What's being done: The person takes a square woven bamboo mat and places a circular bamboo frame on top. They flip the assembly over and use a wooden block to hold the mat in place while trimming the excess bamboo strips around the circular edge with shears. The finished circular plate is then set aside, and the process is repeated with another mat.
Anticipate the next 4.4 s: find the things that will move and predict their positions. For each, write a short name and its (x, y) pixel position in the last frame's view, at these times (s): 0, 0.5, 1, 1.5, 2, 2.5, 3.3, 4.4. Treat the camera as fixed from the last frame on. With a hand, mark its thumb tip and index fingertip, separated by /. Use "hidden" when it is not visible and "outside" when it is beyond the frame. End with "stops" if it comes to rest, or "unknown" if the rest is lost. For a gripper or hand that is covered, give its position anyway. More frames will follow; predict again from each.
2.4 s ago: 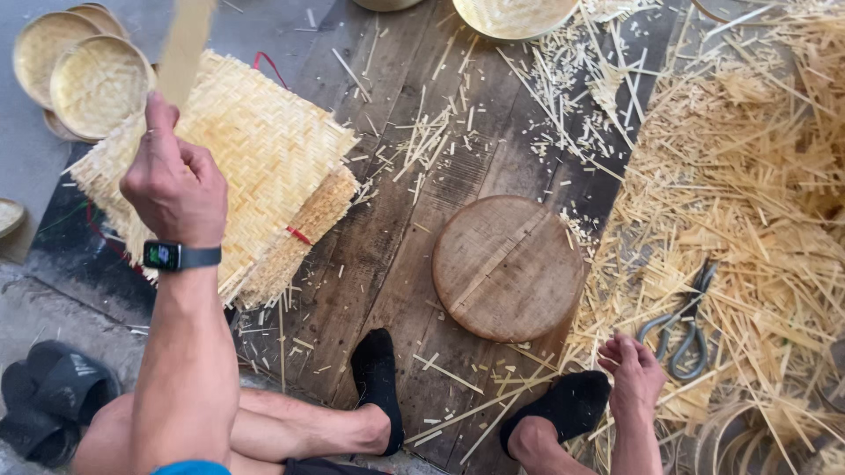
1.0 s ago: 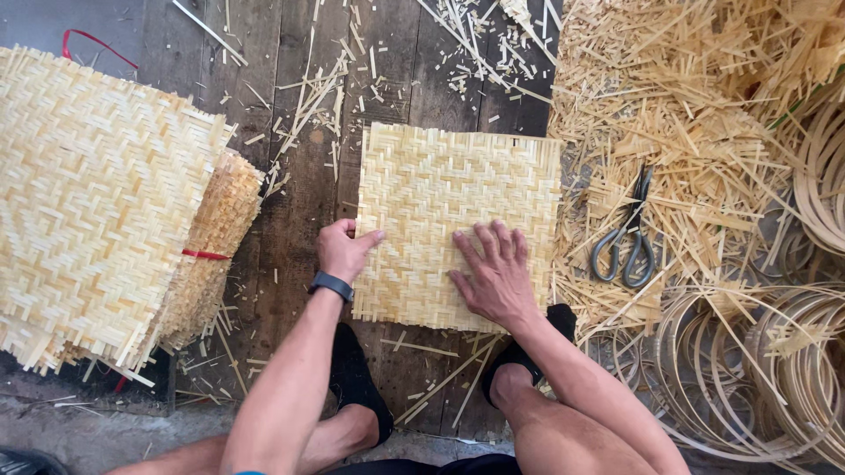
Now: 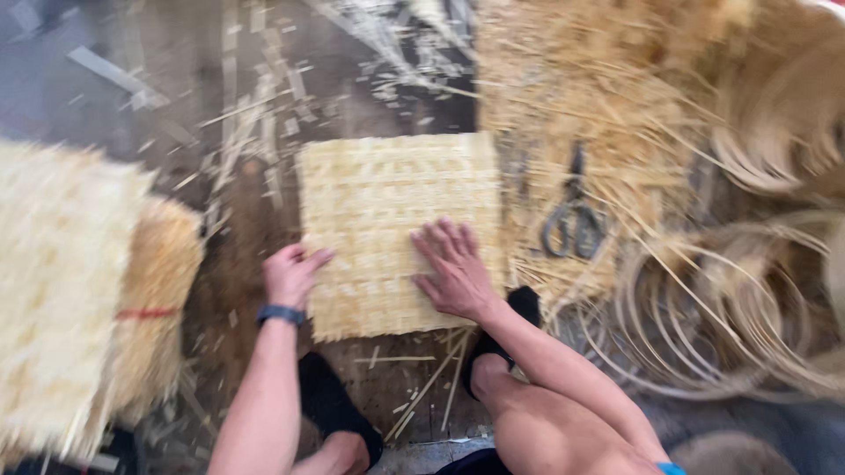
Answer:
woven bamboo mat (trimmed into a round plate): (403, 235) (409, 237) (428, 234) stops
circular bamboo hoop: hidden hidden outside outside (580, 334) (521, 316) (494, 296) (472, 276)
left hand: (330, 252)/(318, 253) (333, 248)/(296, 235) (313, 237)/(262, 229) (321, 235)/(273, 228) (404, 186)/(452, 169) (364, 248)/(395, 252) (349, 243)/(363, 280) (331, 233)/(350, 252)
right hand: (417, 275)/(416, 234) outside outside outside (826, 398)/(793, 362) (679, 230)/(659, 193) (648, 217)/(598, 223) (592, 240)/(581, 210)

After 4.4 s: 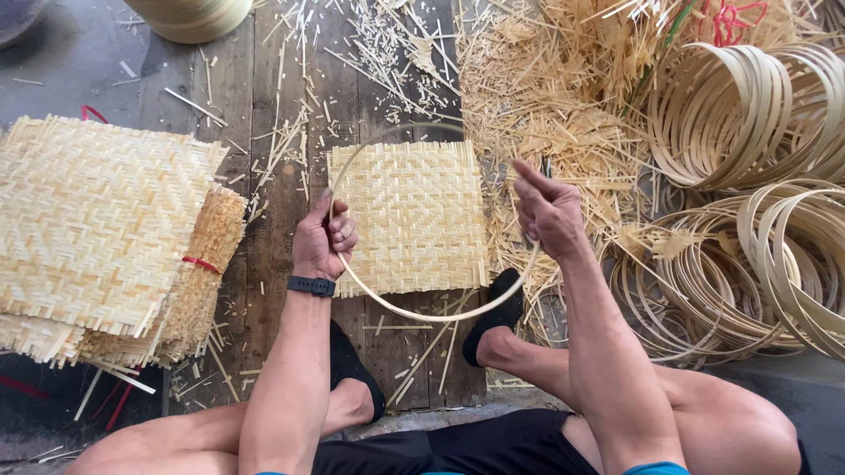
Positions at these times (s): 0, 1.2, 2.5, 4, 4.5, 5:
woven bamboo mat (trimmed into a round plate): (408, 218) (408, 218) (408, 218) (391, 170) (392, 150) (414, 124)
circular bamboo hoop: (434, 222) (380, 169) (371, 171) (383, 114) (390, 121) (414, 128)
left hand: (323, 192)/(338, 209) (335, 241)/(326, 231) (334, 239)/(326, 235) (392, 159)/(387, 173) (356, 169)/(351, 185) (346, 184)/(332, 182)
right hand: (520, 183)/(511, 164) (463, 212)/(469, 203) (458, 208)/(466, 206) (429, 164)/(436, 190) (438, 167)/(439, 195) (480, 159)/(473, 177)

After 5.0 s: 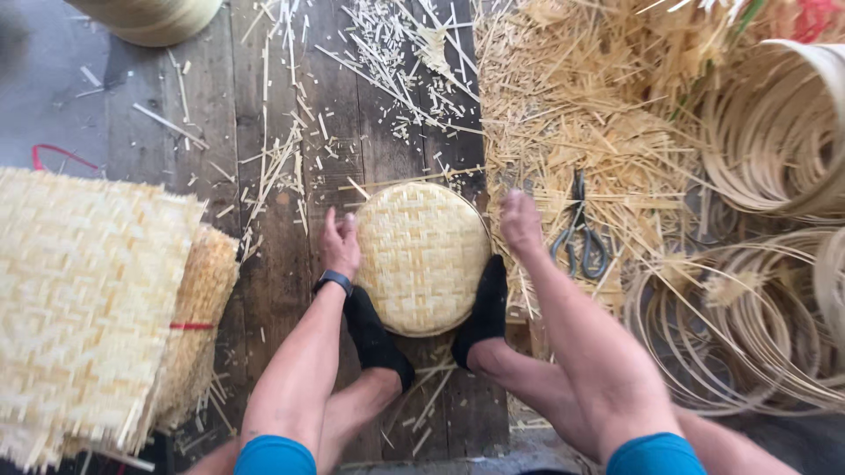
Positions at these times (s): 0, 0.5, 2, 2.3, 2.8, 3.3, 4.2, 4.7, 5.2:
woven bamboo mat (trimmed into a round plate): (419, 259) (419, 259) (484, 307) (498, 309) (483, 303) (458, 298) (437, 307) stops
round wooden block: hidden hidden (446, 298) (449, 301) (431, 297) (425, 292) (415, 296) (414, 300) (410, 304)
circular bamboo hoop: (419, 260) (419, 260) (482, 308) (495, 310) (480, 304) (456, 299) (436, 305) stops
metal shears: (578, 231) (578, 231) (578, 231) (578, 231) (572, 250) (566, 276) (504, 296) (509, 280) (510, 276)
left hand: (350, 219)/(334, 212) (358, 208)/(346, 207) (426, 304)/(394, 259) (424, 312)/(405, 269) (457, 292)/(436, 251) (466, 317)/(465, 263) (449, 335)/(470, 294) (435, 345)/(466, 306) (439, 351)/(440, 306)
right hand: (511, 188)/(502, 203) (600, 196)/(610, 217) (464, 296)/(470, 247) (464, 307)/(471, 263) (563, 286)/(585, 275) (535, 292)/(533, 298) (513, 314)/(530, 306) (514, 285)/(529, 288) (520, 286)/(531, 281)

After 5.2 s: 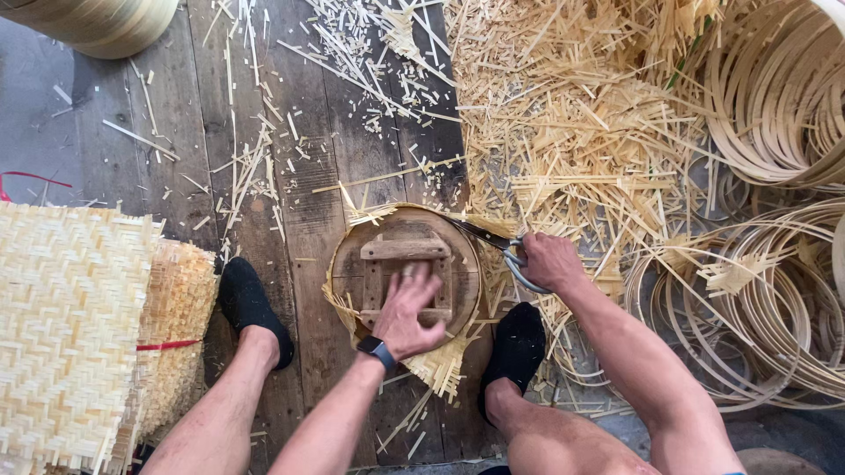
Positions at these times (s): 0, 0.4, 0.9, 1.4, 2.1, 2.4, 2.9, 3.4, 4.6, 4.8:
metal shears: (507, 248) (486, 240) (490, 237) (495, 243) (473, 239) (498, 242) (500, 245) (509, 251) (471, 238) (489, 245)
left hand: (434, 325)/(434, 281) (452, 313)/(427, 265) (434, 331)/(429, 278) (416, 328)/(422, 276) (447, 305)/(414, 249) (436, 319)/(423, 258) (445, 286)/(389, 257) (450, 295)/(407, 255) (427, 337)/(429, 272) (418, 338)/(431, 280)
right hand: (517, 258)/(531, 252) (507, 240)/(515, 239) (500, 238)/(515, 238) (506, 249)/(519, 249) (483, 247)/(506, 234) (506, 250)/(525, 244) (512, 254)/(526, 246) (510, 250)/(526, 242) (490, 247)/(501, 236) (510, 251)/(519, 252)

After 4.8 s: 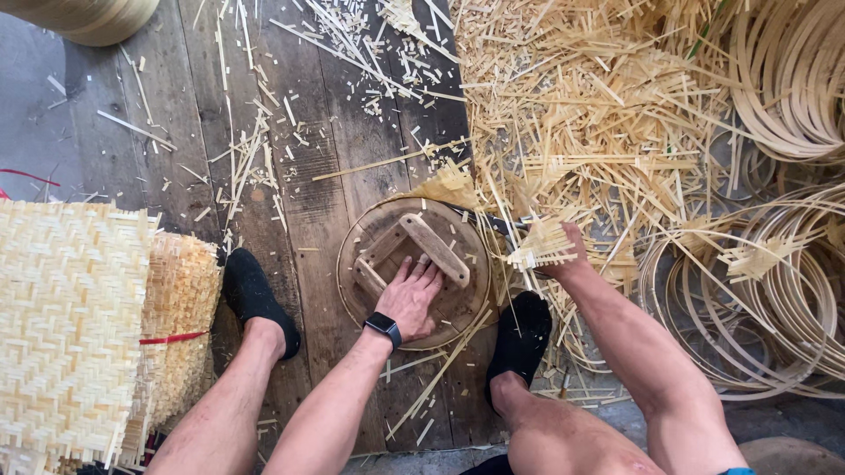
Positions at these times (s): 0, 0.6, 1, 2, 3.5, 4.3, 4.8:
woven bamboo mat (trimmed into a round plate): (415, 272) (418, 273) (414, 272) (421, 269) (435, 243) (423, 264) (415, 268)
circular bamboo hoop: (415, 272) (418, 273) (414, 272) (421, 269) (435, 243) (423, 264) (415, 268)
metal shears: (502, 228) (496, 227) (515, 231) (574, 279) (570, 199) stops
left hand: (428, 323)/(442, 265) (419, 322)/(447, 280) (444, 300)/(427, 243) (462, 302)/(446, 247) (466, 201)/(455, 194) (373, 215)/(366, 211) (351, 285)/(349, 289)
right hand: (524, 234)/(533, 235) (523, 222)/(529, 215) (517, 242)/(541, 212) (561, 297)/(587, 316) (492, 254)/(494, 256) (493, 276)/(497, 274) (493, 273)/(495, 270)

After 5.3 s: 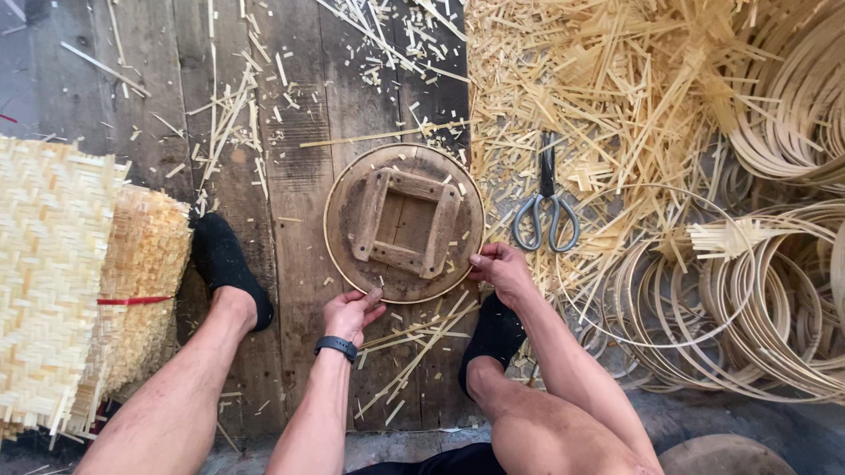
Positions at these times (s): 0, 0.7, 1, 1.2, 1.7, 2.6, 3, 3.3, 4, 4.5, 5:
woven bamboo mat (trimmed into a round plate): (404, 223) (400, 207) (408, 224) (324, 208) (292, 36) outside outside outside outside hidden hidden
round wooden block: (404, 223) (424, 214) (464, 237) (480, 294) (487, 302) (431, 223) hidden hidden hidden (372, 212) hidden
circular bamboo hoop: (404, 223) (410, 217) (411, 227) (324, 208) (292, 36) outside outside outside outside hidden hidden
square woven bamboo mat: (48, 280) (48, 280) (48, 280) (48, 280) (48, 280) outside (378, 225) (422, 225) (421, 219) (443, 208) (417, 216)
left hand: (375, 294)/(368, 293) (369, 257)/(342, 245) (367, 255)/(364, 216) (275, 236)/(289, 219) (316, 146)/(325, 139) outside (387, 317)/(391, 289) (373, 265)/(366, 254) (352, 244)/(337, 246) (390, 265)/(383, 280) (346, 238)/(333, 232)
right hand: (474, 256)/(478, 254) (447, 217)/(450, 200) (504, 229)/(486, 213) (524, 281)/(500, 260) (539, 279)/(513, 269) (474, 283)/(466, 308) (520, 232)/(495, 231) (506, 232)/(510, 235) (425, 275)/(424, 232) (419, 273)/(417, 230) (418, 272)/(417, 229)

